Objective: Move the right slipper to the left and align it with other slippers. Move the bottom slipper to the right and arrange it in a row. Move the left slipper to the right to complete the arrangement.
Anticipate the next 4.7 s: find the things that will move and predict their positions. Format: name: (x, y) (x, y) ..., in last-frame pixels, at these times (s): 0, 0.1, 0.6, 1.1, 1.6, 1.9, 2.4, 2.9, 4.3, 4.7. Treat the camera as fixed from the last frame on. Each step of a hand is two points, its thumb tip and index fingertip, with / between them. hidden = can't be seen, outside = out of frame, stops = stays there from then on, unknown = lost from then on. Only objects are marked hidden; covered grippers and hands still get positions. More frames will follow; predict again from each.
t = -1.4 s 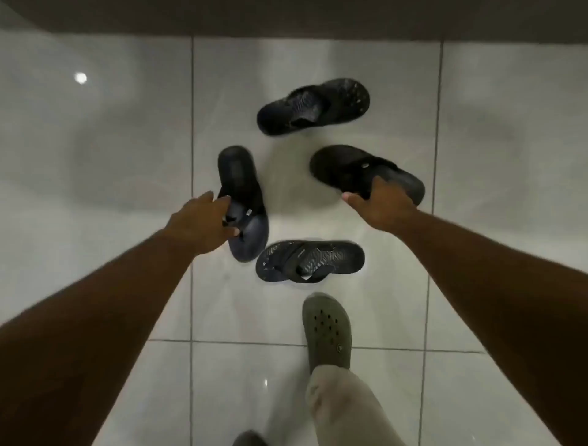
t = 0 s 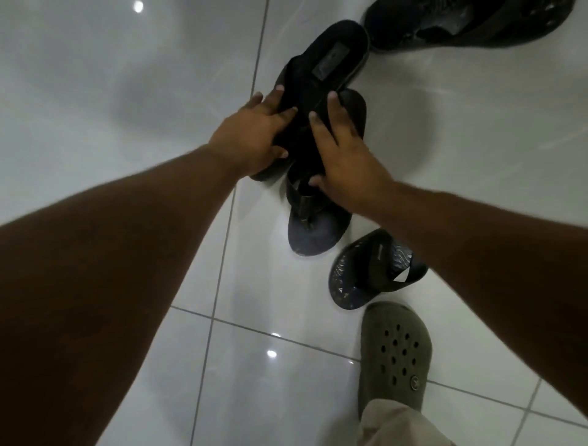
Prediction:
navy flip-flop with heel label: (308, 95) (307, 94) (275, 163) (269, 167) (268, 166) (268, 166) (268, 166) (268, 166) (143, 149) (135, 152)
navy flip-flop with heel label: (325, 175) (325, 175) (325, 175) (325, 175) (325, 175) (325, 175) (325, 175) (325, 175) (191, 172) (184, 174)
black textured flip-flop: (390, 257) (390, 257) (390, 257) (390, 257) (407, 250) (411, 244) (439, 178) (460, 205) (457, 200) (457, 200)
black textured flip-flop: (469, 18) (469, 18) (469, 18) (469, 18) (459, 12) (484, 29) (557, 180) (537, 225) hidden hidden
left hand: (284, 151)/(294, 102) (283, 150)/(293, 115) (286, 213)/(278, 207) (287, 217)/(279, 199) (386, 298)/(429, 258) (389, 277)/(428, 247) (456, 230)/(471, 180) (476, 263)/(489, 206) (151, 192)/(154, 138) (147, 188)/(148, 139)
right hand: (312, 182)/(314, 116) (307, 204)/(314, 135) (342, 210)/(340, 166) (337, 218)/(326, 180) (484, 67)/(468, 4) outside (547, 217)/(546, 187) (529, 248)/(547, 218) (212, 207)/(201, 156) (209, 202)/(197, 155)

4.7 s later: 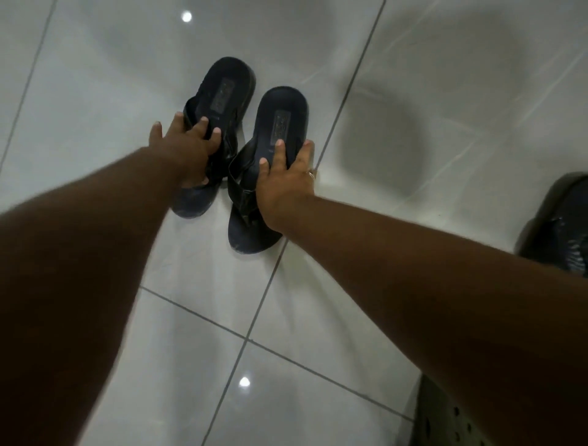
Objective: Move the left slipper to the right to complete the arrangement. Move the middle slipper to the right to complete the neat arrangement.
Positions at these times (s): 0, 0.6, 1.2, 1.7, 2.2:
navy flip-flop with heel label: (213, 136) (276, 144) hidden hidden hidden
navy flip-flop with heel label: (267, 169) (319, 179) hidden hidden hidden
black textured flip-flop: (562, 239) (562, 239) outside outside outside
left hand: (206, 178)/(219, 127) (528, 294)/(562, 233) outside outside outside
right hand: (273, 205)/(271, 153) outside outside outside outside

